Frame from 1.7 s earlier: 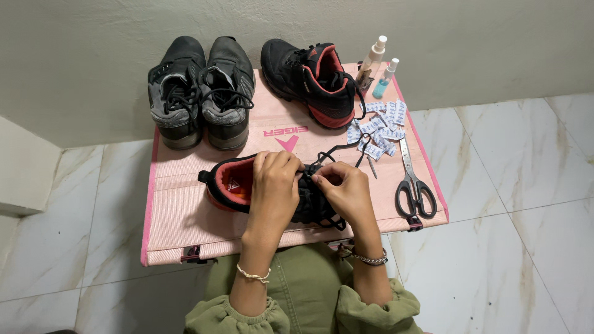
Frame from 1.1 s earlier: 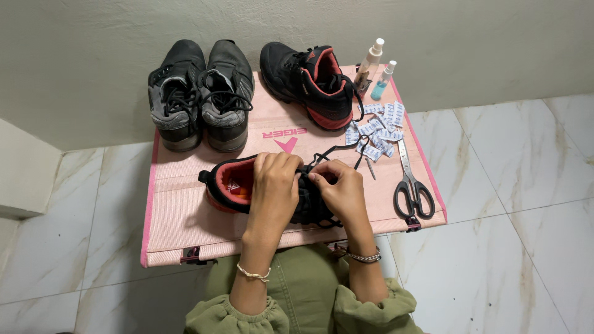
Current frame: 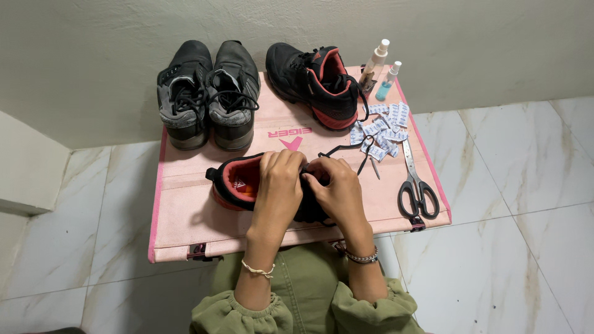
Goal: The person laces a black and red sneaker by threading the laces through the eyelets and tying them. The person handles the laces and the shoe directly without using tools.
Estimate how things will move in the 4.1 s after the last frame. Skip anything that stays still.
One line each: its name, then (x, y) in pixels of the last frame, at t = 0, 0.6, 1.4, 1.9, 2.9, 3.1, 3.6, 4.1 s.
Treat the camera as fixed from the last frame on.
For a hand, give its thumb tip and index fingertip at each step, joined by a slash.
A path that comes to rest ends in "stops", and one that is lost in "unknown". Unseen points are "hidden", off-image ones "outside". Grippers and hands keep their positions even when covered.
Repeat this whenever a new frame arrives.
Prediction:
black shoelace: (321, 160) (310, 167) (319, 167) (318, 166) (305, 167) (312, 170) (309, 162) (318, 165)
left hand: (297, 171)/(304, 168) (309, 180)/(307, 168) (296, 174)/(297, 169) (295, 177)/(294, 177) (304, 167)/(292, 154) (309, 174)/(311, 168) (295, 153)/(295, 155) (293, 167)/(300, 162)
right hand: (305, 175)/(308, 170) (308, 160)/(309, 163) (323, 180)/(327, 179) (327, 185)/(331, 187) (317, 160)/(315, 155) (312, 168)/(315, 162) (325, 189)/(324, 185) (311, 182)/(317, 181)

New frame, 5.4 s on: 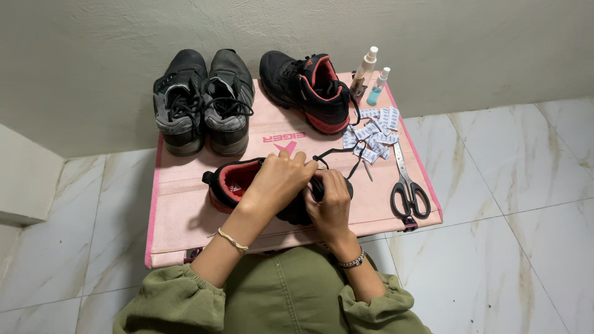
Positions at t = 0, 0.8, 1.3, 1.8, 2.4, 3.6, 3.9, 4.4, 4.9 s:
black shoelace: (320, 164) (319, 166) (312, 166) (300, 163) (300, 153) (307, 164) (316, 161) (312, 156) (298, 155)
left hand: (299, 169)/(304, 169) (289, 173)/(303, 169) (290, 166)/(294, 163) (292, 144)/(292, 150) (307, 166)/(301, 156) (312, 177)/(307, 172) (312, 173)/(314, 172) (312, 166)/(311, 166) (281, 156)/(289, 159)
right hand: (309, 181)/(312, 178) (306, 184)/(309, 184) (312, 182)/(311, 179) (319, 160)/(313, 157) (299, 155)/(299, 153) (310, 159)/(298, 156) (327, 155)/(305, 145) (308, 182)/(306, 170) (311, 168)/(307, 168)

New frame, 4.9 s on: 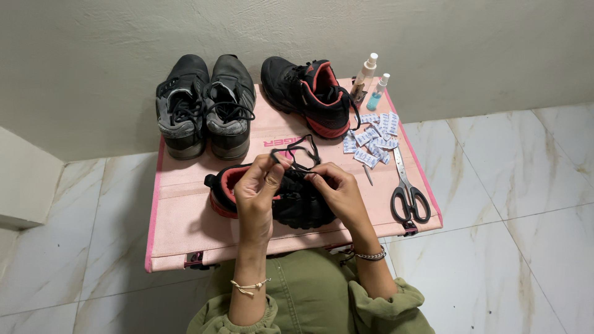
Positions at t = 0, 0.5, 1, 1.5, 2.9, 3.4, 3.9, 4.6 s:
black shoelace: (297, 162) (283, 165) (270, 169) (292, 162) (294, 181) (309, 180) (301, 178) (303, 183)
left hand: (280, 164)/(289, 167) (243, 156)/(244, 155) (179, 171)/(179, 168) (312, 174)/(296, 172) (352, 249)/(343, 243) (294, 191)/(298, 181) (295, 203)/(291, 193) (297, 210)/(297, 195)
right hand: (310, 175)/(306, 175) (304, 176)/(301, 171) (320, 169)/(315, 171) (313, 164)/(298, 156) (298, 185)/(291, 190) (334, 156)/(328, 153) (309, 174)/(303, 176) (316, 191)/(312, 188)

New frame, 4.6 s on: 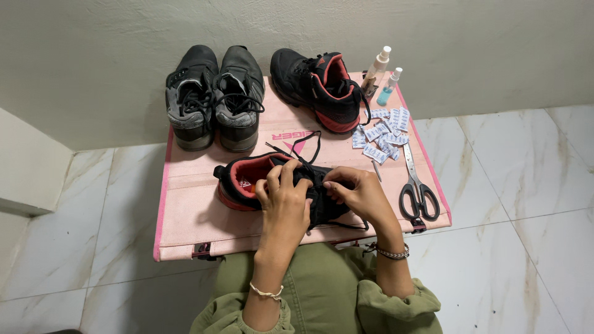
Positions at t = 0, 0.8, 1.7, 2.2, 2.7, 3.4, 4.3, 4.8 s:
left hand: (308, 203)/(308, 189) (308, 201)/(308, 193) (305, 201)/(306, 192) (306, 200)/(306, 190) (308, 189)/(306, 188) (298, 169)/(301, 177) (311, 177)/(306, 167) (304, 176)/(313, 178)

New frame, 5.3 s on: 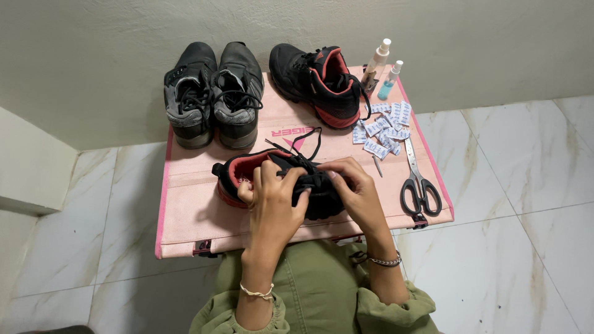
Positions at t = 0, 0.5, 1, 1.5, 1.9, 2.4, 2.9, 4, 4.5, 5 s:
left hand: (307, 192)/(301, 175) (301, 171)/(295, 183) (289, 170)/(283, 170) (301, 169)/(291, 180) (309, 192)/(306, 181) (308, 192)/(305, 187) (302, 192)/(304, 189) (303, 189)/(304, 187) (301, 191)/(304, 191) (301, 191)/(299, 185)
right hand: (328, 172)/(318, 167) (328, 181)/(323, 174) (320, 191)/(321, 175) (325, 181)/(326, 168) (327, 184)/(317, 177) (319, 185)/(314, 177) (316, 185)/(316, 186) (325, 176)/(325, 170) (324, 166)/(320, 161) (314, 162)/(312, 158)

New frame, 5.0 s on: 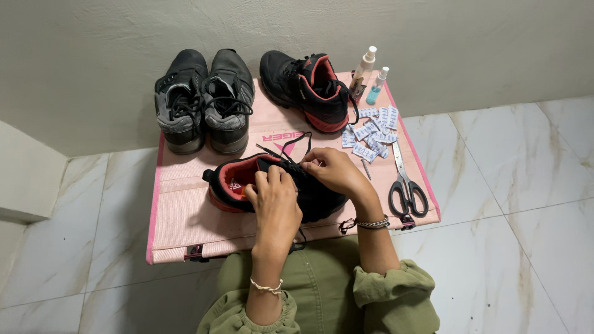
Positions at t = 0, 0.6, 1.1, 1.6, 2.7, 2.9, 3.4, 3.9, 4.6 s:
black shoelace: (296, 167) (294, 166) (303, 160) (295, 157) (305, 162) (303, 166) (300, 160) (280, 165) (272, 168)
left hand: (292, 197)/(289, 191) (295, 195)/(290, 191) (296, 194)/(292, 193) (297, 177)/(292, 165) (312, 205)/(306, 205) (300, 179)/(297, 174) (306, 182)/(308, 180) (276, 171)/(283, 169) (278, 177)/(284, 175)
right hand: (305, 168)/(302, 164) (298, 175)/(301, 165) (307, 152)/(310, 146) (308, 150)/(305, 132) (301, 160)/(304, 154) (297, 158)/(299, 150) (297, 166)/(289, 158) (291, 183)/(284, 172) (297, 185)/(284, 162)

